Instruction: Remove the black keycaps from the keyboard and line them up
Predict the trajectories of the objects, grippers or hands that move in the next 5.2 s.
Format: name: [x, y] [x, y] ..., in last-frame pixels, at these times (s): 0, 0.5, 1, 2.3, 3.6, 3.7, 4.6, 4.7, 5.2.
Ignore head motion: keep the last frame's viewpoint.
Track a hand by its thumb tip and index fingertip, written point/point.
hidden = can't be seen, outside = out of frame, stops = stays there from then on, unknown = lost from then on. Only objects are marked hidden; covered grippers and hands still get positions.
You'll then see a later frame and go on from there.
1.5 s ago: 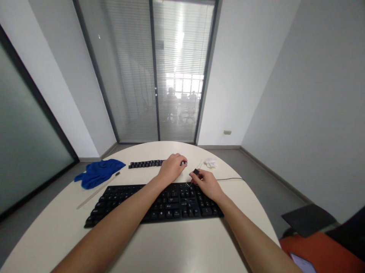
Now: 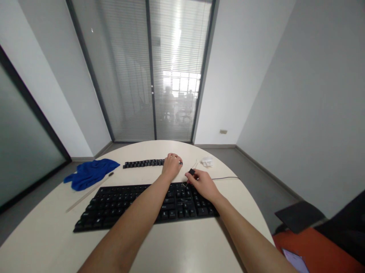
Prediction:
left hand: [181, 164]/[182, 163] [181, 164]/[181, 162] [182, 159]/[183, 158] [185, 192]/[186, 186] [187, 189]/[189, 183] [187, 190]/[188, 184] [188, 189]/[190, 185] stops
right hand: [187, 174]/[188, 182] [187, 174]/[188, 181] [189, 174]/[191, 182] [190, 177]/[189, 182] [194, 170]/[192, 175] stops

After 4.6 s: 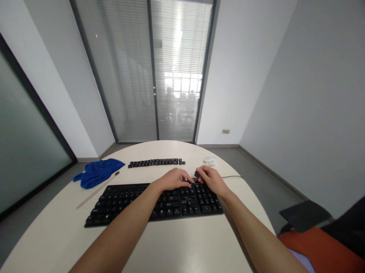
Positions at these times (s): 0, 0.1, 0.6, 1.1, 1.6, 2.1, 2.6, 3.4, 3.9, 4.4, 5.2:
black keycap: hidden hidden hidden hidden hidden [192, 180] [191, 180] [185, 168] [190, 157] [189, 161] [189, 162]
left hand: [192, 187]/[194, 183] [192, 187]/[194, 183] [193, 188]/[194, 185] [194, 188]/[192, 181] [194, 182]/[193, 180] [194, 187]/[193, 174] [193, 186]/[196, 180] [186, 172]/[188, 168] [193, 160]/[191, 157] [190, 165]/[191, 162] [190, 165]/[191, 161]

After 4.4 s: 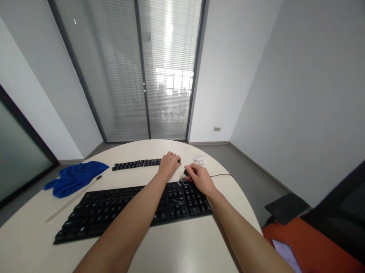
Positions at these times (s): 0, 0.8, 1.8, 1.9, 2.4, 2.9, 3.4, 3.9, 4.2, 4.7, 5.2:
wire keycap puller with black handle: [186, 172] [187, 172] [187, 173] [187, 173] [185, 173] [177, 178] [181, 176] [188, 174] [187, 175] [180, 179] [185, 176]
black keyboard: [140, 207] [140, 207] [140, 207] [140, 207] [140, 207] [140, 207] [140, 206] [140, 207] [140, 207] [131, 209] [132, 209]
left hand: [180, 164]/[181, 161] [180, 164]/[181, 160] [178, 164]/[180, 159] [178, 163]/[180, 158] [172, 156]/[174, 153] [163, 179]/[164, 182] [168, 189]/[171, 186] [170, 200]/[178, 188] [170, 201]/[179, 189] [172, 198]/[171, 193] [176, 198]/[178, 190]
right hand: [186, 167]/[187, 173] [186, 167]/[187, 173] [186, 167]/[187, 174] [186, 167]/[187, 174] [184, 168]/[185, 176] [173, 180]/[173, 185] [180, 173]/[180, 179] [185, 172]/[187, 180] [184, 176]/[187, 182] [177, 180]/[180, 187] [181, 183]/[180, 183]

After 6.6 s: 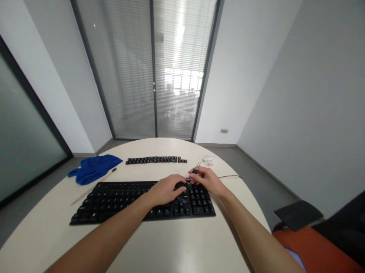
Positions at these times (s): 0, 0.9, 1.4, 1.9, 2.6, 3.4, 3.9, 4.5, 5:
wire keycap puller with black handle: [195, 172] [191, 172] [192, 172] [195, 170] [199, 168] stops
black keycap: hidden [184, 185] [184, 185] [182, 176] [191, 157] [190, 160] stops
left hand: [185, 189]/[188, 184] [184, 190]/[186, 177] [185, 188]/[188, 186] [182, 180]/[185, 175] [192, 160]/[193, 158] [190, 162]/[191, 160] [189, 162]/[190, 160] [188, 162]/[190, 160] [191, 151]/[195, 149]
right hand: [191, 176]/[189, 174] [186, 175]/[188, 180] [187, 174]/[188, 178] [190, 170]/[192, 175] [194, 168]/[196, 174] [193, 168]/[196, 175] [194, 169]/[196, 176] [194, 168]/[196, 176] [197, 168]/[196, 172]

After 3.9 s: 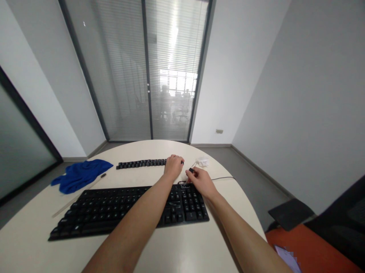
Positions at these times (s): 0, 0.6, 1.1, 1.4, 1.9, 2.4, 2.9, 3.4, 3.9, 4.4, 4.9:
wire keycap puller with black handle: [192, 171] [192, 171] [193, 170] [193, 173] [192, 182] [188, 176] [189, 176] [191, 174] [185, 173] stops
black keycap: hidden hidden hidden hidden hidden hidden hidden [186, 190] [176, 185] [176, 186] [178, 187]
left hand: [182, 164]/[184, 162] [182, 165]/[184, 162] [184, 153]/[188, 151] [187, 161]/[188, 161] [181, 199]/[185, 190] [180, 196]/[183, 189] [179, 196]/[183, 189] [179, 196]/[183, 190] [177, 188]/[177, 185] [176, 190]/[179, 182] [178, 191]/[181, 188]
right hand: [187, 171]/[189, 179] [187, 171]/[190, 179] [189, 171]/[189, 175] [189, 175]/[190, 179] [185, 187]/[191, 189] [185, 179]/[187, 185] [185, 179]/[187, 185] [188, 177]/[187, 183] [181, 176]/[180, 179] stops

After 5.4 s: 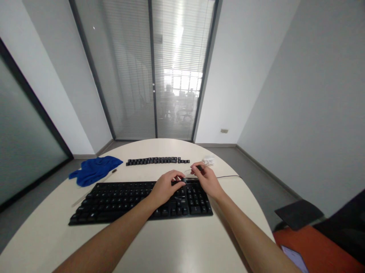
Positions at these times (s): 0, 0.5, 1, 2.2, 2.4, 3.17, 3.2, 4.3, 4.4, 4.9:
wire keycap puller with black handle: [198, 168] [196, 174] [198, 174] [196, 160] [196, 161] [196, 161] [196, 161] [179, 170] [177, 170] [177, 176]
black keycap: [183, 180] [182, 177] [186, 175] [191, 161] stops
left hand: [185, 183]/[185, 179] [184, 180]/[181, 176] [183, 183]/[181, 178] [183, 186]/[184, 187] [183, 185]/[184, 187] [184, 186]/[185, 187] [184, 186]/[185, 187] [175, 167]/[174, 170] [172, 166]/[172, 169] [181, 175]/[182, 178]
right hand: [194, 167]/[191, 168] [187, 176]/[185, 172] [189, 177]/[187, 174] [194, 162]/[194, 160] [194, 162]/[194, 158] [193, 162]/[194, 160] [193, 162]/[193, 160] [179, 178]/[176, 168] [183, 175]/[180, 170] [184, 182]/[180, 179]

